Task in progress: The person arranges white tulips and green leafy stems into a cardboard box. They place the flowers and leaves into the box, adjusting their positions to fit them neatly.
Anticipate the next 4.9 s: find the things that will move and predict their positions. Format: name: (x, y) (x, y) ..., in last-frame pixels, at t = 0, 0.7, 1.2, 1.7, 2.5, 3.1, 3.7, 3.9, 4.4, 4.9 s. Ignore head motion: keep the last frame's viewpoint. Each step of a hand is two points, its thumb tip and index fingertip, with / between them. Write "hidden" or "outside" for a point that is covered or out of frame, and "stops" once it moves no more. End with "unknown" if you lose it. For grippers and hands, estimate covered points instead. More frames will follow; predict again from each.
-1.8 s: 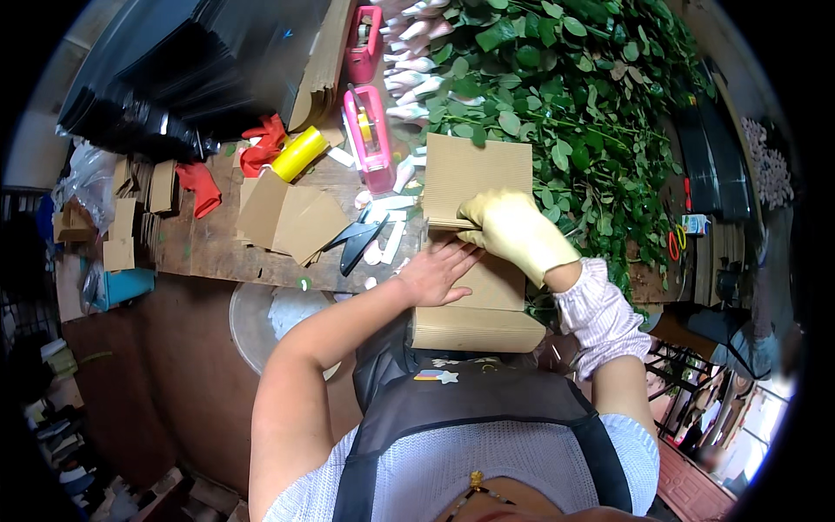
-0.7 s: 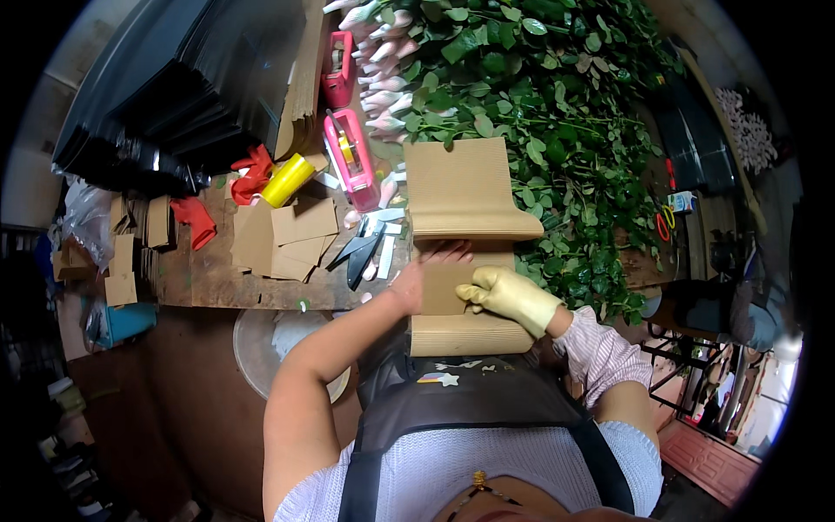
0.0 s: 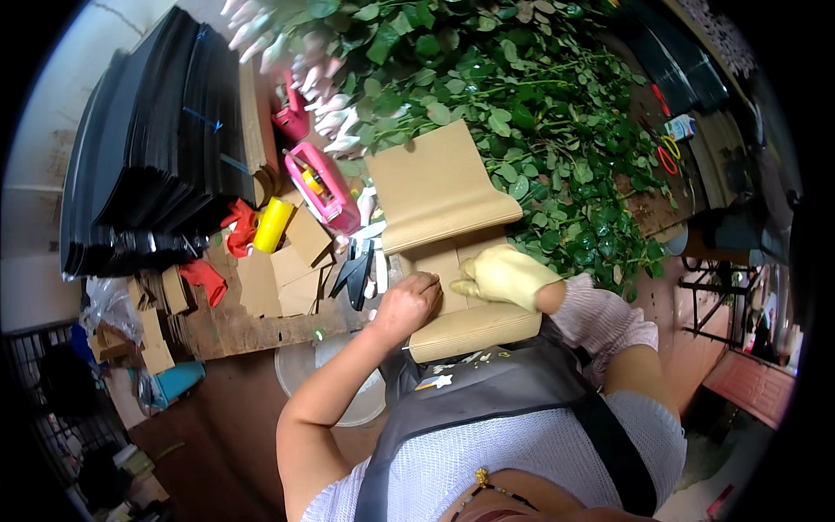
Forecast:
large corrugated cardboard sheet: (450, 235) (453, 263) (446, 226) (446, 228) (472, 216) (445, 229) (445, 209) stops
leafy flower stem: hidden hidden (571, 102) (631, 114) (533, 292) (510, 293) (509, 292) (509, 292) (509, 292) hidden
leafy flower stem: hidden hidden hidden hidden (577, 164) (597, 155) (526, 271) (532, 267) (532, 267) hidden
leafy flower stem: hidden hidden hidden hidden hidden hidden hidden (509, 77) (570, 108) (517, 232)
left hand: (435, 297)/(438, 285) (434, 315)/(429, 284) (431, 312)/(428, 284) (429, 306)/(429, 279) (433, 312)/(428, 295) (434, 314)/(431, 294) (438, 317)/(438, 289) (436, 300)/(437, 285) (437, 292)/(432, 283) (434, 293)/(418, 265)
right hand: (458, 284)/(475, 275) (519, 167)/(515, 170) (572, 130)/(564, 122) (658, 158)/(652, 129) (544, 180)/(544, 173) (640, 196)/(622, 159) (520, 169)/(517, 153) (486, 100)/(485, 83) (620, 159)/(615, 133) (574, 229)/(566, 216)

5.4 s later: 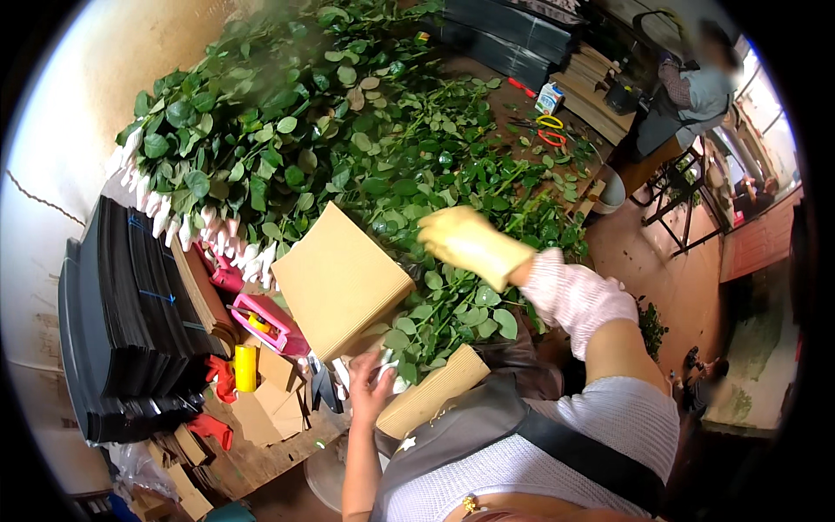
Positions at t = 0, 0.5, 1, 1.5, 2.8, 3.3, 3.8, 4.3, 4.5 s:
leafy flower stem: hidden (450, 142) (445, 307) (439, 299) hidden hidden hidden hidden hidden
leafy flower stem: hidden hidden hidden (419, 186) (438, 274) (442, 272) (437, 280) (445, 285) (440, 289)
bunch of white net bud sleeves: hidden hidden hidden hidden (369, 341) (365, 354) (347, 381) (376, 360) (340, 395)
left hand: (392, 372)/(379, 354) (385, 365)/(378, 354) (384, 361)/(361, 345) (385, 359)/(362, 345) (368, 342)/(365, 340) (369, 348)/(368, 353) (344, 372)/(349, 380) (374, 362)/(378, 366) (333, 387)/(341, 391)
right hand: (441, 250)/(435, 239) (478, 148)/(462, 138) (470, 286)/(451, 281) (412, 208)/(412, 199) (392, 328)/(404, 314) (399, 329)/(405, 313) (401, 340)/(405, 316) stops

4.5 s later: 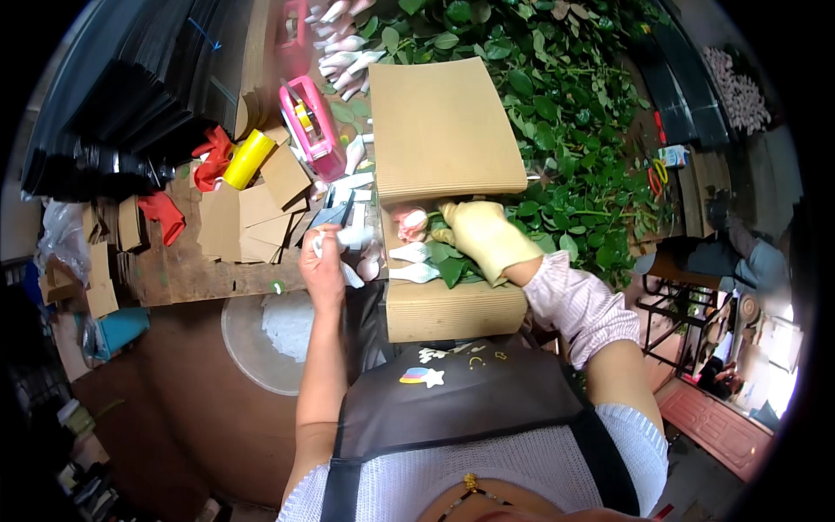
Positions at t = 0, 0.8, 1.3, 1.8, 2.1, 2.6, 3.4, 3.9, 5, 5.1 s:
leafy flower stem: (509, 213) (497, 214) (502, 208) (499, 208) (499, 208) (499, 208) (499, 208) (499, 208) (495, 224) (492, 224)
bunch of white net bud sleeves: (342, 248) (326, 277) (377, 289) (374, 274) (309, 310) hidden hidden hidden hidden hidden
left hand: (341, 234)/(346, 243) (319, 259)/(323, 266) (405, 282)/(391, 284) (393, 261)/(397, 271) (299, 299)/(301, 307) (421, 281)/(388, 225) (418, 266)/(398, 224) (416, 247)/(401, 237) (405, 233)/(392, 220) (404, 235)/(391, 220)
right hand: (437, 238)/(452, 216) (453, 249)/(446, 216) (451, 239)/(449, 213) (458, 277)/(451, 272) (471, 280)/(459, 273) (455, 275)/(451, 269) (449, 250)/(443, 235) (456, 258)/(439, 222) (423, 217)/(427, 217) (419, 222)/(420, 219)

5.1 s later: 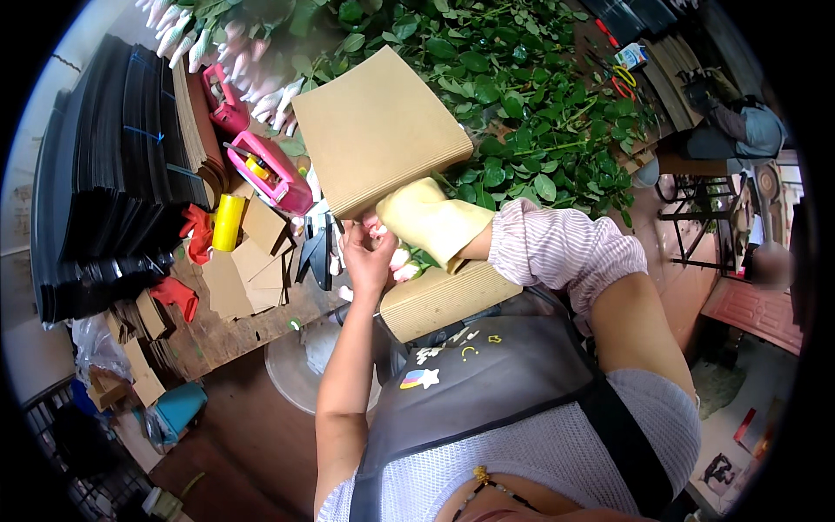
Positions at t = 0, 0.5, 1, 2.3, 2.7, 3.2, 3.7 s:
large corrugated cardboard sheet: (395, 174) (385, 175) (435, 258) (432, 200) (434, 232) (426, 224) (426, 224)
small cardboard piece: (264, 224) (264, 224) (264, 224) (260, 220) (413, 229) (406, 241) (406, 238)
left hand: (392, 235)/(376, 226) (397, 230)/(377, 223) (385, 233)/(376, 222) (443, 229)/(430, 185) (441, 252)/(434, 213) (392, 274)/(373, 227) (395, 242)/(394, 261)
right hand: (397, 219)/(398, 216) (422, 164)/(418, 153) (480, 195)/(461, 186) (263, 224)/(251, 213) (427, 224)/(408, 221) (427, 242)/(438, 248) (414, 247)/(435, 246)

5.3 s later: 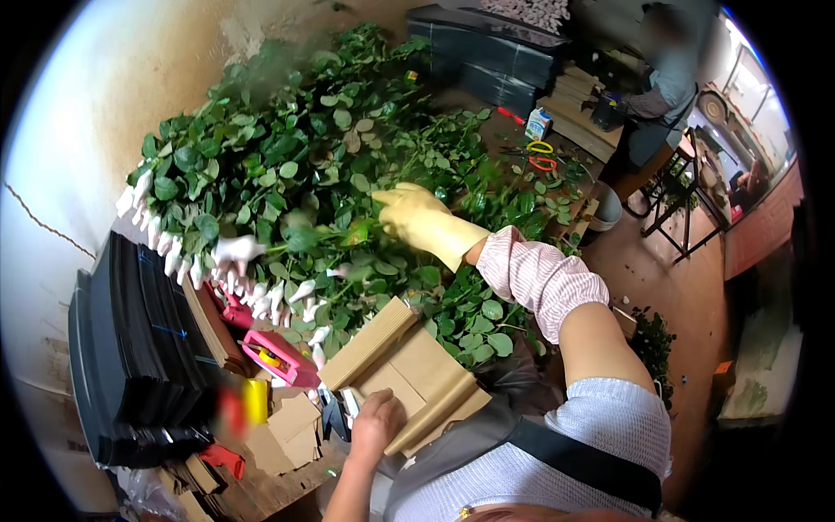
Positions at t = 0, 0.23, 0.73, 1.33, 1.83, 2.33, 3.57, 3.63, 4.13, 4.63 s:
leafy flower stem: (365, 228) (359, 227) (419, 226) (446, 371) (438, 380) (438, 380) hidden hidden hidden hidden
leafy flower stem: hidden hidden hidden hidden (419, 243) (451, 346) (446, 367) (446, 367) hidden hidden
leafy flower stem: hidden hidden hidden hidden hidden hidden hidden hidden (374, 225) (433, 324)
left hand: (400, 412)/(396, 401) (395, 410)/(391, 400) (399, 411)/(391, 399) (410, 422)/(399, 404) (412, 423)/(401, 404) (410, 425)/(397, 402) (399, 411)/(382, 384) (399, 414)/(386, 388) (396, 416)/(385, 384) (392, 398)/(375, 379)
right hand: (392, 227)/(391, 220) (387, 224)/(366, 223) (436, 238)/(421, 235) (490, 314)/(481, 302) (464, 263)/(440, 248) (472, 325)/(459, 317) (478, 325)/(471, 319) (459, 316)/(458, 307) (366, 228)/(363, 222) (466, 295)/(438, 308)

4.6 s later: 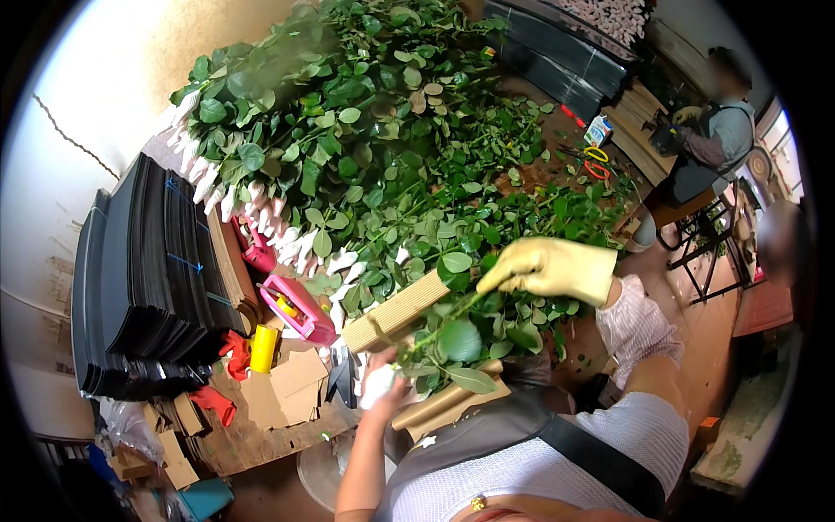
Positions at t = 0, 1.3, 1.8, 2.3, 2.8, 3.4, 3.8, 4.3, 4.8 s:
leafy flower stem: (470, 303) (479, 332) hidden hidden hidden hidden hidden hidden hidden
leafy flower stem: hidden (389, 202) (485, 289) (467, 298) (468, 295) (470, 293) (475, 287) (474, 288) (455, 302)
bunch of white net bud sleeves: hidden hidden hidden (390, 339) (343, 383) (348, 369) (393, 366) (396, 384) (374, 424)
left hand: (408, 370)/(395, 347) (402, 370)/(388, 344) (391, 358)/(378, 342) (409, 358)/(391, 346) (353, 379)/(354, 381) (351, 373)/(361, 381) (397, 356)/(398, 367) (404, 377)/(397, 388) (377, 408)/(377, 415)
right hand: (513, 281)/(485, 287) (412, 195)/(385, 193) (502, 288)/(486, 274) (417, 330)/(426, 324) (421, 333)/(431, 322) (427, 332)/(438, 320) (449, 333)/(433, 318) (462, 342)/(431, 315) (446, 354)/(416, 327)

